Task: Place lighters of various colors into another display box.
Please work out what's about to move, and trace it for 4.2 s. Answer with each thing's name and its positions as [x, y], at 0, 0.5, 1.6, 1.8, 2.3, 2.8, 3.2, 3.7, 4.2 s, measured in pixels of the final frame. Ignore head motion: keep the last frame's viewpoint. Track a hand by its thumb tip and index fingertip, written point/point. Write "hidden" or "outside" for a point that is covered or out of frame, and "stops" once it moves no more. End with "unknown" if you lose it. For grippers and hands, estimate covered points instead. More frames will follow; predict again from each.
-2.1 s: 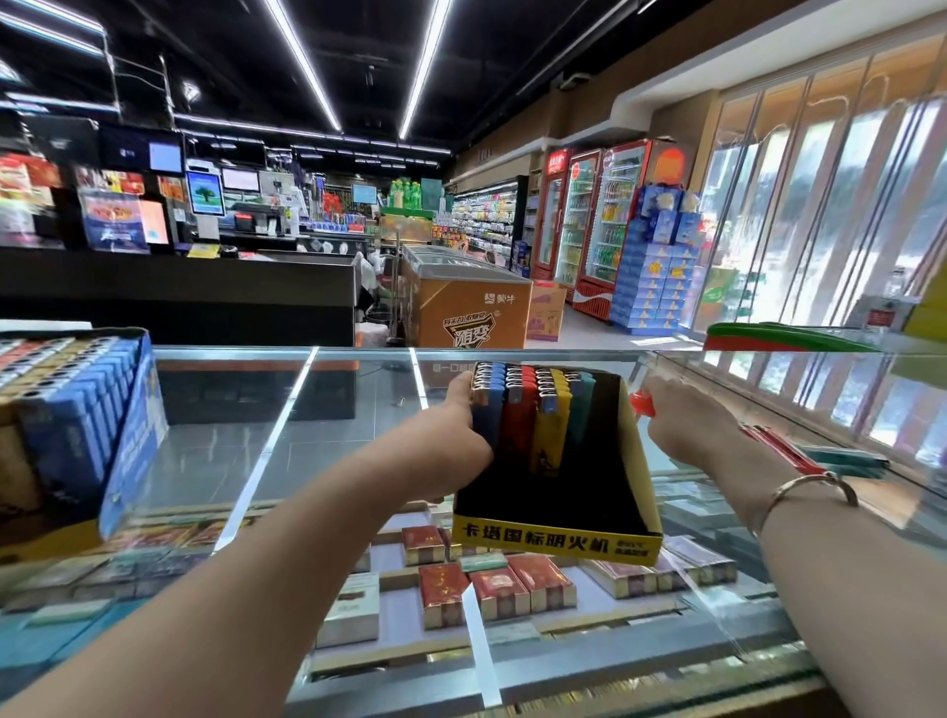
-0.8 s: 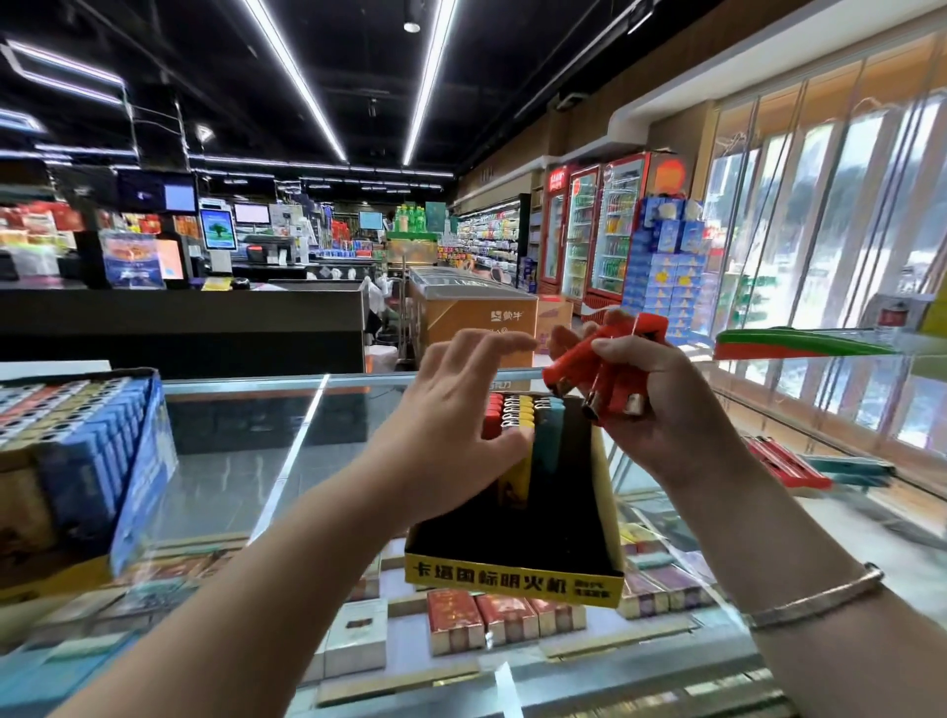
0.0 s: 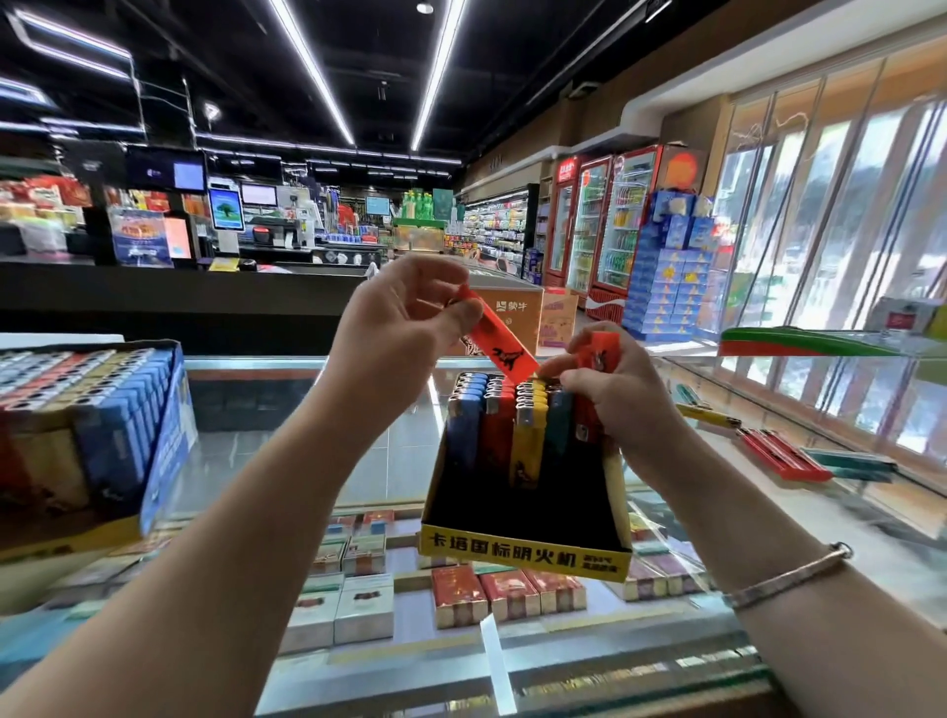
red lighter: [496, 338] [496, 426] [501, 436] [501, 436] [501, 436] hidden hidden hidden hidden
red lighter: [586, 394] [590, 395] [595, 354] [586, 356] [537, 315] [505, 433] [497, 442] stops
red lighter: [605, 370] [610, 373] [651, 352] [636, 355] [626, 361] [634, 365] [630, 365] [630, 366] [651, 356]
left hand: [480, 311]/[476, 277] [510, 395]/[531, 380] [552, 403]/[562, 332] [557, 410]/[587, 359] [509, 301]/[508, 289] [531, 389]/[544, 377] [527, 393]/[542, 376] [515, 418]/[524, 410] [514, 428]/[524, 416]
right hand: [561, 381]/[562, 348] [563, 377]/[566, 351] [612, 314]/[614, 316] [599, 323]/[590, 326] [596, 314]/[566, 333] [603, 318]/[586, 338] [600, 320]/[582, 342] [597, 319]/[581, 342] [655, 291]/[620, 339]

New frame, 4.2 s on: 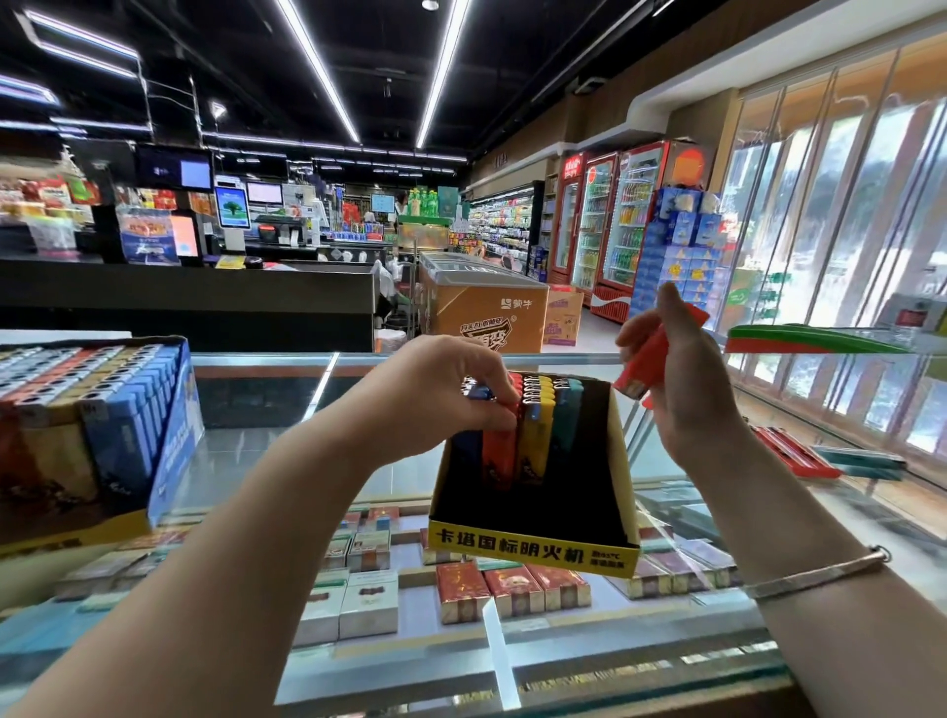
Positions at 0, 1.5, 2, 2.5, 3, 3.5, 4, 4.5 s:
yellow and black display box: [536, 484] [535, 483] [551, 468] [553, 470] [543, 467] [545, 465] [552, 465] [563, 466]
red lighter: [658, 352] [511, 383] [526, 430] [526, 437] [517, 429] [520, 426] [523, 419] [523, 419]
left hand: [520, 423]/[530, 412] [497, 338]/[529, 326] [532, 393]/[561, 377] [542, 401]/[566, 387] [520, 402]/[548, 393] [531, 424]/[538, 395] [558, 469]/[550, 368] [565, 460]/[552, 367]
right hand: [663, 286]/[627, 335] [548, 395]/[554, 375] [554, 383]/[557, 365] [557, 383]/[558, 364] [555, 383]/[558, 364] [565, 359]/[565, 363] [742, 397]/[730, 398] [724, 440]/[722, 443]

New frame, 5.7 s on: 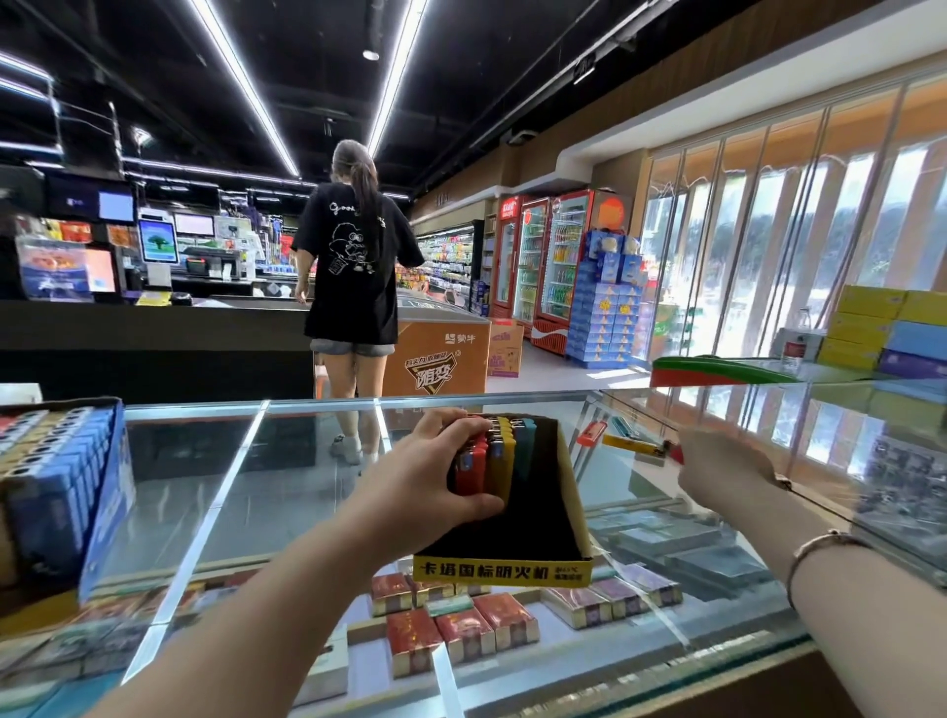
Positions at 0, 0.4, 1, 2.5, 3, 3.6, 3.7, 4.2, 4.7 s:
yellow and black display box: [506, 508] [506, 507] [506, 506] [492, 505] [485, 520] [484, 520] [483, 519] [473, 520] [473, 520]
red lighter: hidden hidden hidden [572, 407] [542, 415] [542, 417] [541, 416] [527, 376] [483, 407]
red lighter: hidden hidden hidden [580, 430] [560, 432] [559, 434] [559, 433] [545, 386] [503, 408]
teal lighter: hidden hidden hidden [478, 400] [506, 447] [509, 467] stops
left hand: [506, 501]/[492, 413] [508, 500]/[493, 412] [513, 484]/[491, 420] [470, 400]/[474, 377] [504, 413]/[525, 393] [502, 440]/[515, 432] [504, 432]/[516, 424] [517, 422]/[509, 391] [487, 405]/[475, 381]
right hand: [695, 462]/[687, 462] [722, 476]/[721, 476] [661, 444]/[654, 426] [540, 380]/[539, 386] [508, 406]/[511, 411] [505, 402]/[509, 405] [505, 403]/[508, 405] [484, 386]/[498, 377] [450, 428]/[479, 404]

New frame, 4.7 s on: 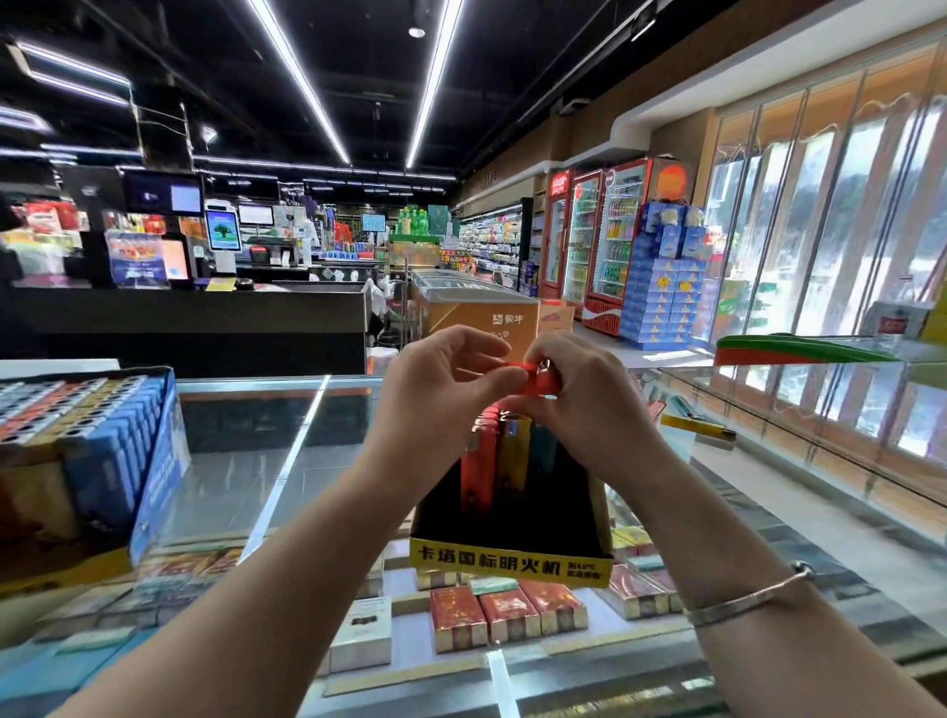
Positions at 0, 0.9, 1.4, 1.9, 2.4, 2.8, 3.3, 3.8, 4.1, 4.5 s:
yellow and black display box: [513, 500] [525, 487] stops
red lighter: [527, 379] [495, 463] [482, 461] [484, 461] [484, 463] [485, 466] [484, 467] [482, 480] stops
red lighter: [549, 380] [598, 387] [602, 385] [604, 383] [603, 385] [603, 385] [629, 372] [581, 403] [553, 374] [491, 421]
left hand: [531, 376]/[517, 350] [527, 418]/[543, 401] [513, 425]/[522, 408] [506, 435]/[510, 421] [504, 439]/[505, 427] [514, 444]/[524, 422] [534, 429]/[505, 432] [548, 391]/[575, 335] [529, 358]/[553, 347] [492, 367]/[511, 367]
right hand: [491, 402]/[522, 377] [557, 375]/[573, 407] [562, 372]/[578, 404] [562, 370]/[575, 401] [562, 372]/[578, 403] [561, 372]/[573, 402] [593, 371]/[600, 342] [572, 432]/[520, 352] [556, 379]/[530, 346] [525, 390]/[530, 389]

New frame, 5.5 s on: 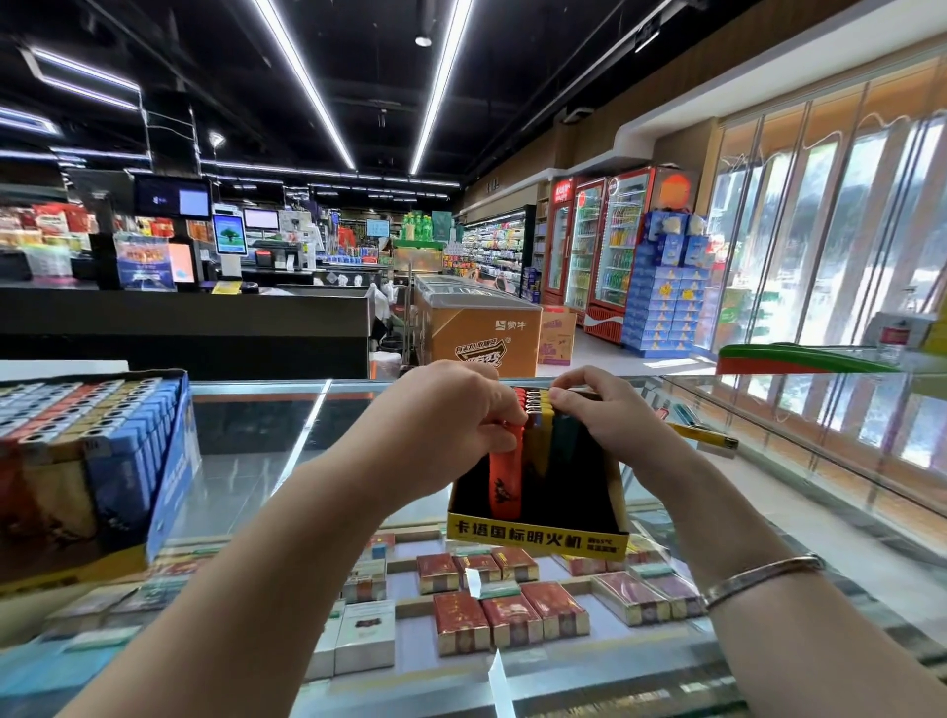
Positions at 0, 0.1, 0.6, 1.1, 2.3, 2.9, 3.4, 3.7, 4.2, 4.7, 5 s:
yellow and black display box: [537, 478] [537, 479] [538, 478] [538, 478] [558, 471] stops
red lighter: [506, 471] [506, 471] [505, 469] [506, 473] [514, 449] stops
teal lighter: [682, 415] [682, 415] [682, 415] [682, 415] [682, 415] [682, 415] hidden hidden hidden [534, 386] [508, 356]
yellow lighter: [703, 435] [703, 435] [703, 435] [703, 435] hidden [680, 430] [681, 393] [676, 414] [715, 380] [598, 355] [628, 344]
left hand: [521, 433]/[539, 415] [524, 429]/[542, 409] [518, 433]/[532, 421] [524, 444]/[531, 435] [563, 491]/[536, 386] [563, 492]/[537, 389] [563, 493]/[539, 392] [565, 490]/[539, 391] [576, 446]/[537, 390] [549, 395]/[543, 356] [525, 365]/[526, 367]
right hand: [545, 382]/[547, 388] [545, 384]/[547, 386] [546, 385]/[547, 388] [545, 384]/[547, 389] [643, 411]/[635, 418] [699, 436]/[700, 430] [689, 405]/[699, 385] [660, 420]/[689, 424] [700, 398]/[709, 401] [562, 376]/[556, 374] [587, 342]/[590, 340]

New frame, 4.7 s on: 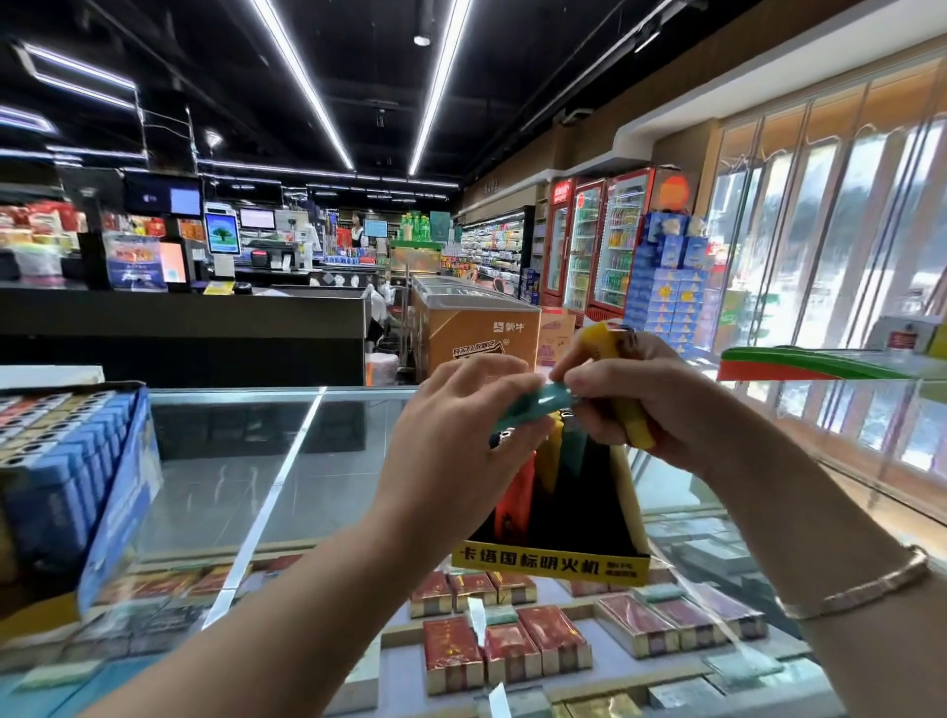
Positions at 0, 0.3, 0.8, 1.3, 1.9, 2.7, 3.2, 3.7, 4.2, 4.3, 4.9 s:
yellow and black display box: [553, 499] [553, 499] [536, 499] [489, 524] [489, 525] [477, 527] stops
teal lighter: [533, 406] [502, 370] [473, 348] [532, 429] [522, 464] [516, 479] stops
yellow lighter: [618, 385] [641, 362] [614, 412] [579, 433] [583, 437] [560, 414] [532, 377] [469, 379] [488, 468] [479, 486] [480, 493]
red lighter: hidden hidden [646, 447] [615, 461] [608, 457] [595, 448] [604, 440] [615, 441] [608, 454] stops
left hand: [550, 413]/[543, 368] [523, 379]/[524, 381] [500, 351]/[501, 313] [555, 412]/[534, 381] [529, 437]/[540, 431] [542, 390]/[531, 379] [544, 410]/[529, 392] [483, 337]/[528, 349] [529, 444]/[541, 407] [528, 459]/[532, 424] [507, 436]/[514, 448]
right hand: [565, 394]/[558, 391] [591, 352]/[595, 350] [568, 406]/[572, 419] [532, 425]/[542, 430] [530, 427]/[533, 427] [508, 427]/[515, 396] [525, 396]/[529, 396] [559, 378]/[564, 413] [543, 400]/[555, 431] stops

